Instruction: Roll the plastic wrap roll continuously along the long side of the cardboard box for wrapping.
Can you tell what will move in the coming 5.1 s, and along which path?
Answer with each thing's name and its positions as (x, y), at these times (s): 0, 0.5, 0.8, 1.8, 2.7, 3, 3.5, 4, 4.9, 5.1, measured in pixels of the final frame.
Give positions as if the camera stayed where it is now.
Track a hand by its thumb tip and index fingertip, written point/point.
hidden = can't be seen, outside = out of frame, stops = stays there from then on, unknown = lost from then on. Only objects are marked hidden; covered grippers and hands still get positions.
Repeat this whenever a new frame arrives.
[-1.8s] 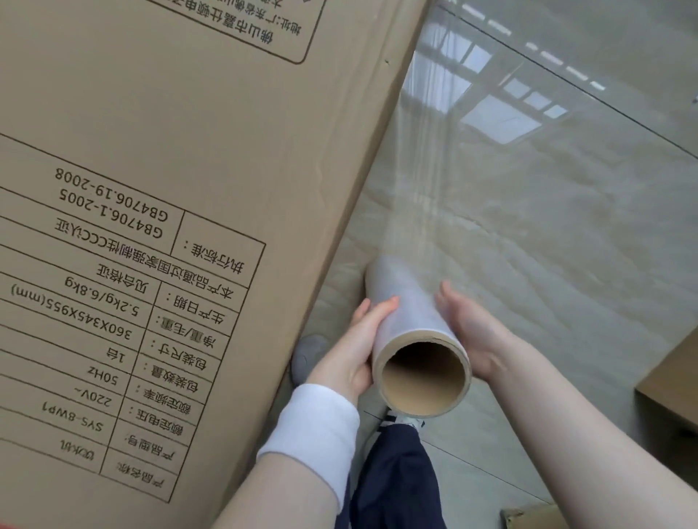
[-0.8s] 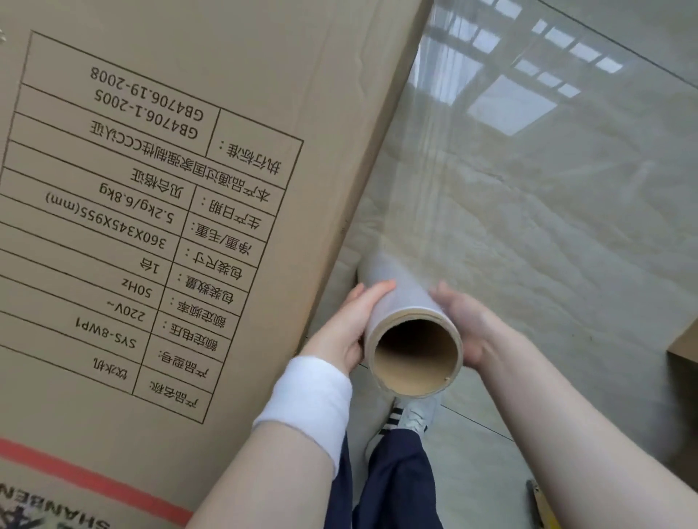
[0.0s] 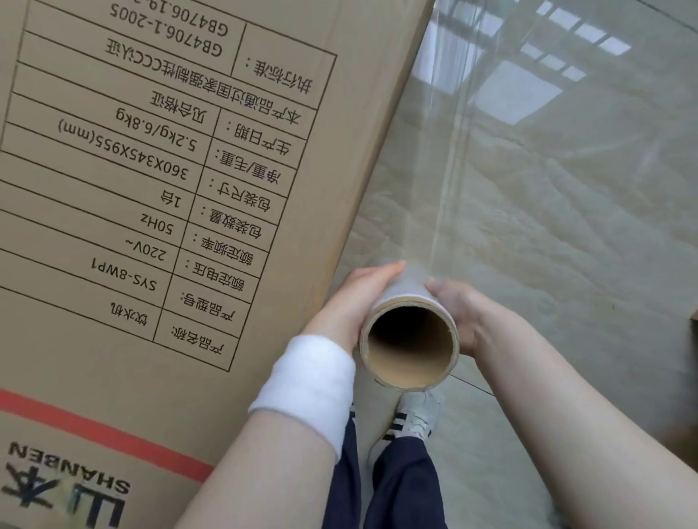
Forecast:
plastic wrap roll: (408, 329) (413, 370) (420, 382) (377, 451) (348, 504) (346, 513) (334, 525) outside outside outside
left hand: (406, 263)/(399, 273) (386, 343)/(416, 349) (386, 369)/(420, 364) (337, 449)/(340, 414) (309, 520)/(308, 476) (295, 507)/(295, 442) (293, 518)/(303, 480) outside/(289, 485) outside outside/(304, 521)
right hand: (421, 285)/(403, 302) (423, 321)/(404, 336) (427, 336)/(417, 349) (376, 404)/(371, 397) (346, 493)/(348, 453) (349, 490)/(348, 455) (350, 512)/(352, 464) (326, 527)/(344, 461) outside/(324, 484) outside/(332, 495)

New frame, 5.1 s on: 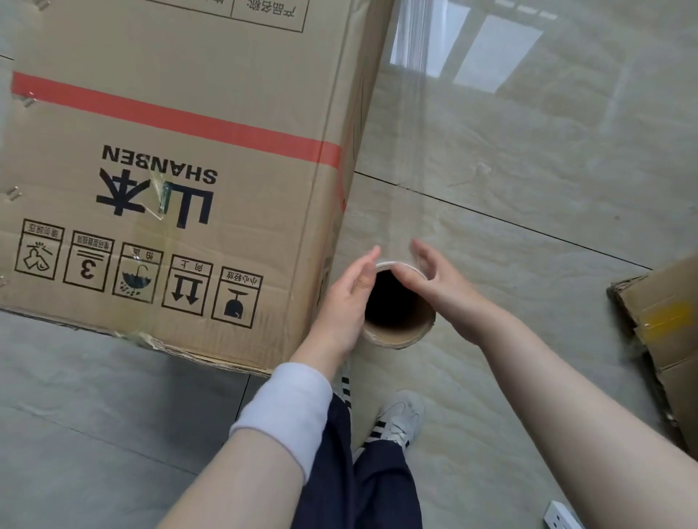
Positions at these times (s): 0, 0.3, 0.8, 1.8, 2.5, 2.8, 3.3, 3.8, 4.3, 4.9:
plastic wrap roll: (396, 304) (421, 323) (444, 342) (436, 390) (402, 429) (385, 432) (342, 462) (344, 458) (305, 502) (288, 487)
left hand: (372, 258)/(381, 244) (375, 302)/(387, 284) (426, 297)/(427, 285) (421, 352)/(422, 331) (358, 424)/(367, 404) (367, 401)/(371, 370) (292, 462)/(299, 430) (330, 416)/(348, 396) (267, 496)/(290, 453) (283, 462)/(299, 424)
right hand: (386, 268)/(402, 241) (422, 288)/(423, 278) (439, 313)/(446, 287) (422, 359)/(443, 312) (384, 414)/(409, 354) (391, 416)/(399, 368) (315, 435)/(347, 378) (349, 432)/(371, 393) (313, 467)/(324, 443) (296, 458)/(319, 419)

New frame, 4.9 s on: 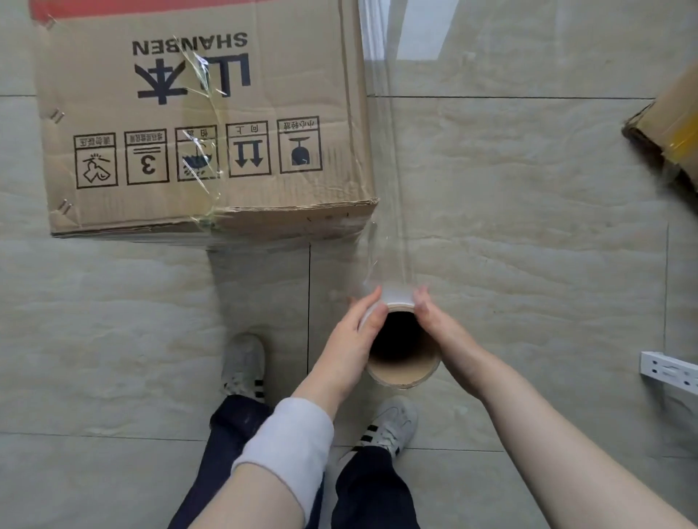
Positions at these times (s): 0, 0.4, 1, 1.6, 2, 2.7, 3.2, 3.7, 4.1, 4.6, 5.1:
plastic wrap roll: (401, 336) (351, 373) (303, 368) (261, 365) (244, 379) (189, 369) (169, 372) (107, 324) (82, 325) (69, 295) (21, 263)
left hand: (392, 297)/(389, 282) (316, 358)/(328, 328) (295, 348)/(291, 327) (240, 344)/(249, 327) (230, 321)/(236, 353) (186, 342)/(181, 356) (183, 336)/(187, 349) (141, 288)/(125, 304) (103, 288)/(105, 321) (90, 285)/(108, 265) (43, 240)/(31, 259)
right hand: (402, 296)/(404, 284) (356, 332)/(364, 311) (279, 344)/(332, 298) (284, 364)/(303, 336) (271, 365)/(286, 344) (229, 349)/(208, 354) (211, 352)/(185, 351) (157, 307)/(139, 307) (139, 318)/(113, 312) (120, 307)/(103, 303) (80, 265)/(83, 277)

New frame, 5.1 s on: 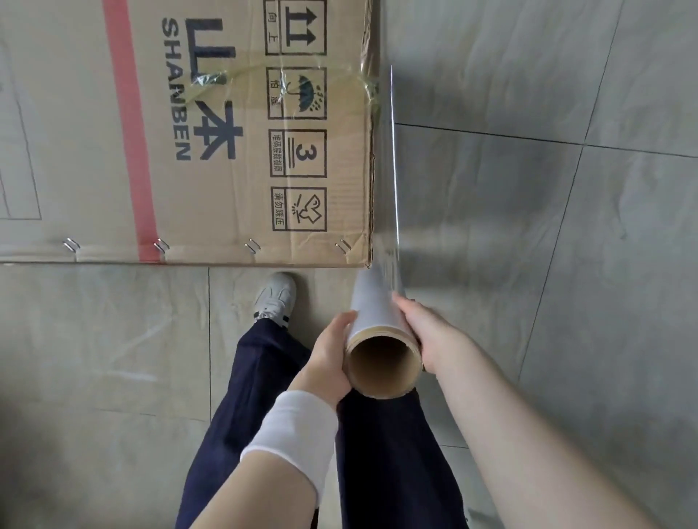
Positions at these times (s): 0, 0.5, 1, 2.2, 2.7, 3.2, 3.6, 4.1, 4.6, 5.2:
plastic wrap roll: (380, 336) (338, 346) (296, 347) (220, 368) (183, 358) (131, 365) (117, 371) (67, 368) (49, 360) outside
left hand: (362, 310)/(378, 323) (341, 313)/(326, 312) (315, 318)/(303, 310) (223, 342)/(221, 366) (218, 319)/(214, 315) (134, 332)/(139, 363) (120, 342)/(158, 328) (64, 339)/(95, 326) (48, 329)/(90, 312) outside/(9, 313)
right hand: (385, 291)/(391, 306) (359, 322)/(339, 330) (334, 309)/(323, 316) (256, 352)/(227, 349) (212, 337)/(194, 349) (173, 363)/(152, 352) (166, 352)/(144, 353) (101, 361)/(98, 348) (73, 340)/(76, 343) (18, 343)/(45, 332)

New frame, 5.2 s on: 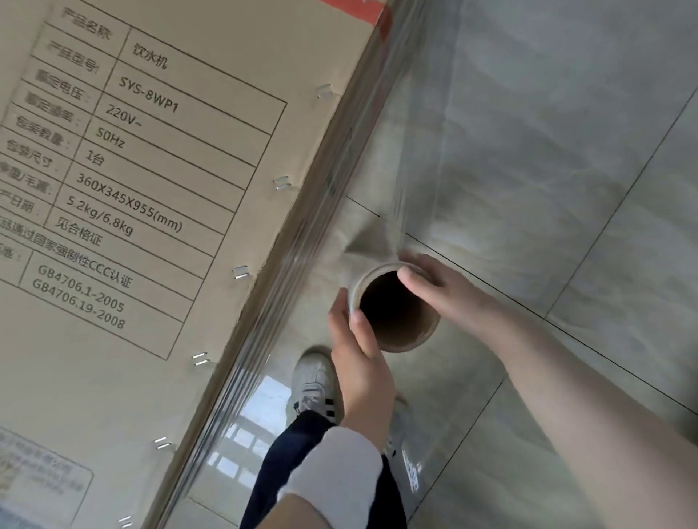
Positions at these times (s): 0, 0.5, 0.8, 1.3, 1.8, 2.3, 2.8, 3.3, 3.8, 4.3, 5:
plastic wrap roll: (392, 302) (379, 300) (354, 332) (363, 355) (335, 399) (332, 405) (297, 457) (314, 453) (283, 501) (277, 500) outside
left hand: (357, 311)/(350, 285) (357, 264)/(368, 253) (318, 319)/(319, 296) (333, 314)/(329, 283) (291, 386)/(303, 360) (303, 360)/(321, 342) (251, 444)/(266, 413) (296, 414)/(317, 386) (234, 499)/(258, 459) (270, 458)/(293, 430) (209, 528)/(228, 497)
right hand: (389, 267)/(386, 267) (384, 265)/(375, 264) (379, 293)/(357, 314) (359, 312)/(357, 326) (347, 359)/(333, 368) (323, 360)/(323, 362) (298, 422)/(307, 408) (320, 423)/(346, 374) (280, 465)/(332, 406) (296, 484)/(340, 425) (227, 526)/(252, 479)

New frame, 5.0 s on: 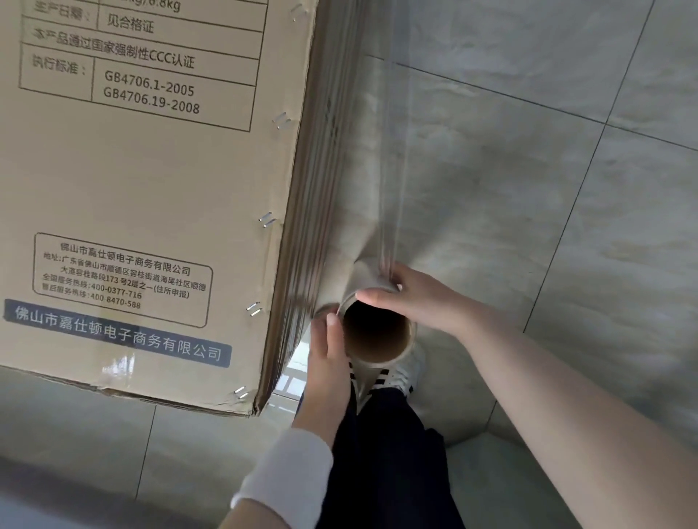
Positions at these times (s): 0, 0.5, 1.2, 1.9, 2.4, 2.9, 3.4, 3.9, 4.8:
plastic wrap roll: (375, 316) (378, 324) (348, 366) (326, 393) (323, 411) (323, 413) (321, 442) (302, 458) (249, 458)
left hand: (333, 311)/(341, 297) (375, 275)/(381, 261) (308, 339)/(317, 320) (305, 369)/(337, 380) (307, 369)/(334, 388) (307, 371)/(319, 363) (324, 403)/(326, 395) (289, 436)/(306, 446) (228, 436)/(251, 442)
right hand: (352, 292)/(359, 272) (401, 306)/(397, 296) (330, 341)/(356, 312) (340, 382)/(350, 352) (321, 382)/(338, 363) (345, 420)/(356, 367) (333, 433)/(344, 392) (286, 444)/(320, 390) (278, 431)/(279, 410)

